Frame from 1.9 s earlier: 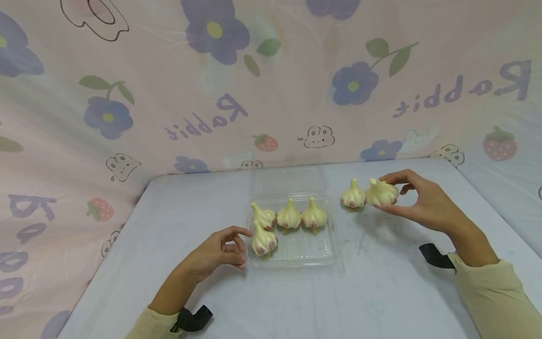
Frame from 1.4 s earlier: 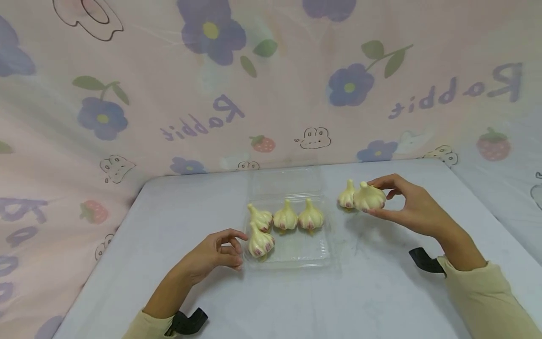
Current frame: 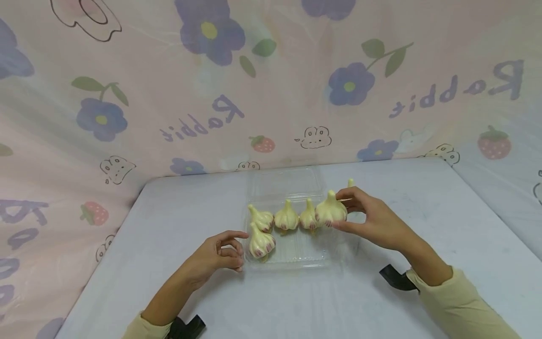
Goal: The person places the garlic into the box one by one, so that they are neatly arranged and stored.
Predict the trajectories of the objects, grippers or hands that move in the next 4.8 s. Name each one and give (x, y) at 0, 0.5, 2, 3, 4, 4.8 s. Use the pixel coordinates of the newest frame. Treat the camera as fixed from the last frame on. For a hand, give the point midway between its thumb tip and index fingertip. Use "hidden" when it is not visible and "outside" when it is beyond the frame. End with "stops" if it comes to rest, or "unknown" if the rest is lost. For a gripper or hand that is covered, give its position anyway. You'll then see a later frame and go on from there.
white garlic bulb: (331, 211) (322, 220) (292, 242) stops
right hand: (337, 212) (327, 222) (294, 241) (296, 242) (297, 242) (304, 237)

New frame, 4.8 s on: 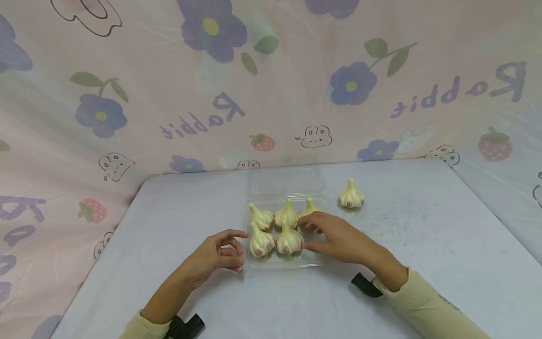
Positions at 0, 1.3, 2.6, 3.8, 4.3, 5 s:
white garlic bulb: (351, 197) (351, 197) (346, 209) (347, 202) (349, 199) (347, 195)
right hand: (304, 237) (362, 192) (344, 211) (352, 202) (354, 201) (355, 197)

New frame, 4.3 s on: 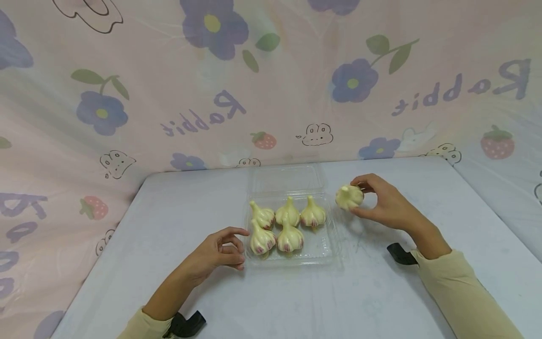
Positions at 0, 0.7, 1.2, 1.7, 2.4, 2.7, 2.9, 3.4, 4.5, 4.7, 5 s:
white garlic bulb: (350, 197) (348, 193) (346, 199) (338, 204) (328, 210) (324, 215) (320, 220) (318, 223) (319, 229) (318, 230) (317, 236)
right hand: (355, 199) (356, 195) (352, 202) (344, 206) (334, 211) (330, 217) (327, 222) (326, 224) (323, 232) (322, 233) (320, 237)

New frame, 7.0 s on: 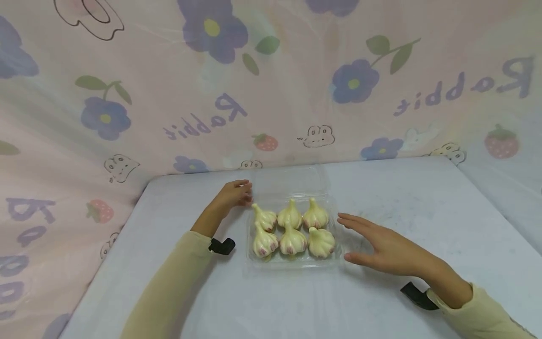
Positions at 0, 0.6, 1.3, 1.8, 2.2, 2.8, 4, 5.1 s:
clear plastic clamshell box: (293, 230) (297, 239) (297, 234) (299, 228) (299, 220) (300, 208) stops
left hand: (252, 184) (260, 190) (258, 181) (259, 176) (259, 170) (259, 167) (249, 163) (252, 209)
right hand: (344, 238) (345, 251) (347, 247) (347, 243) (348, 236) (349, 225) (348, 227) (358, 209)

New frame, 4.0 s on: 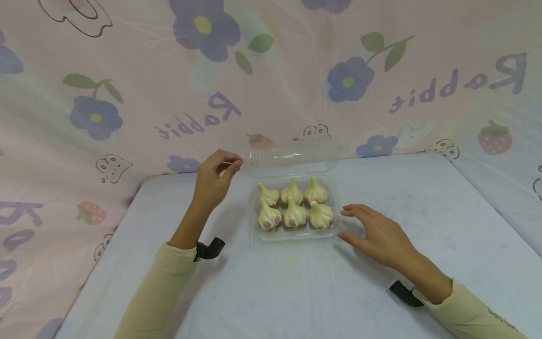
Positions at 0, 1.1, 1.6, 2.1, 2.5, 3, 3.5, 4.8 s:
left hand: (243, 163) (247, 209) (251, 226) (254, 234) (254, 225) (255, 216) stops
right hand: (343, 225) (353, 207) (353, 222) (351, 219) (347, 209) stops

